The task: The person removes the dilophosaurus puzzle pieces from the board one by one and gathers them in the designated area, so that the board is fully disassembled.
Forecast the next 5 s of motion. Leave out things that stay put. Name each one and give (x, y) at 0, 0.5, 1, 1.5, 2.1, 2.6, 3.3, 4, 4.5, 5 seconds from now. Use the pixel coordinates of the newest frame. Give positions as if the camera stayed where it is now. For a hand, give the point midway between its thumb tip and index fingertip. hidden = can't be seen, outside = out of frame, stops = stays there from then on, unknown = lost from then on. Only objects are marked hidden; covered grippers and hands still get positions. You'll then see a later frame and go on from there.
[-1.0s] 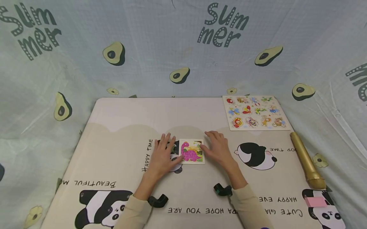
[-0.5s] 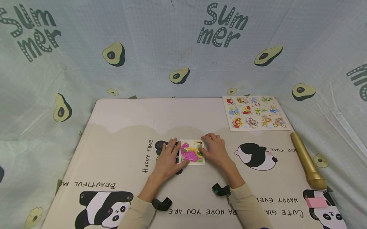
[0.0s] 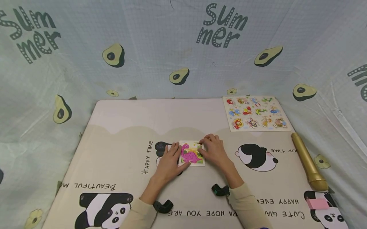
left hand: (183, 154) (183, 155) (184, 156) (185, 156) (185, 156) (185, 156) (193, 159) stops

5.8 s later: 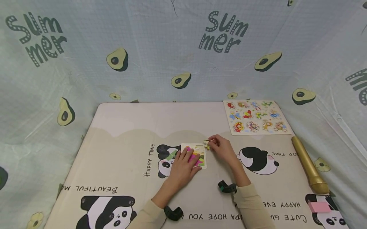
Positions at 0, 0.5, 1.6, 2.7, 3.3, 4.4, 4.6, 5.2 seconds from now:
cream and green corner puzzle piece: (207, 145) (227, 141) (237, 141) stops
left hand: (198, 161) (195, 161) (189, 162) (191, 162) stops
right hand: (206, 141) (228, 138) (238, 139) (207, 141) (195, 149) (195, 148) stops

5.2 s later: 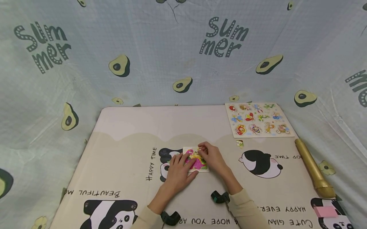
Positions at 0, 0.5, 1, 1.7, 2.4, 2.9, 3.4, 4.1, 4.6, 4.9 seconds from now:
cream puzzle piece with pink tab: (196, 150) (205, 147) (217, 145) (227, 143) stops
right hand: (196, 149) (206, 145) (219, 143) (230, 141) (230, 144) (228, 142) (217, 139) (196, 144) (189, 153) (188, 154)

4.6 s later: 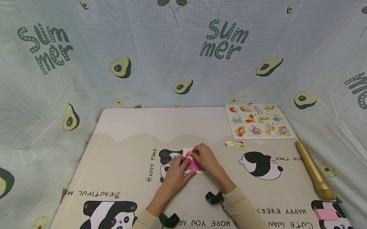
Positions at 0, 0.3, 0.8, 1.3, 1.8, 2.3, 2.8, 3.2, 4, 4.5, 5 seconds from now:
pink dinosaur head puzzle piece: (188, 153) (188, 154) (188, 153) (188, 153) (194, 149) (206, 145) (215, 145) (219, 144) stops
right hand: (189, 154) (189, 155) (189, 155) (188, 154) (194, 149) (205, 146) (215, 144) (219, 144) (219, 146) (213, 148) (205, 154)

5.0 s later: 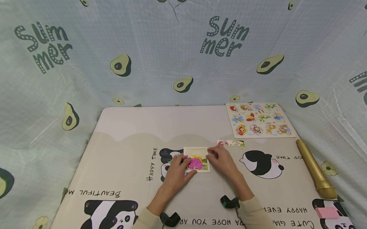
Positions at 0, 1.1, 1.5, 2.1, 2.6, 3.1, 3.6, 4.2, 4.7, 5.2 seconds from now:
yellow and green puzzle piece: (204, 160) (204, 160) (203, 159) (203, 159) (204, 158) (204, 158) (204, 157) (211, 153) (223, 151) (235, 152)
left hand: (191, 165) (198, 169) stops
right hand: (205, 153) (202, 158) (202, 159) (202, 158) (202, 156) (203, 156) (203, 155) (212, 150) (223, 150) (237, 150)

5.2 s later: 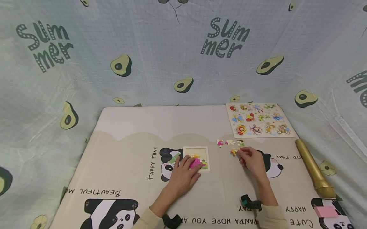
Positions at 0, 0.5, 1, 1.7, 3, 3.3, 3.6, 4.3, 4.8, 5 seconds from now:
left hand: (199, 169) (199, 169) (199, 169) (195, 168) (191, 167) stops
right hand: (237, 150) (244, 152) (244, 152) (240, 149) (199, 154) (195, 156) stops

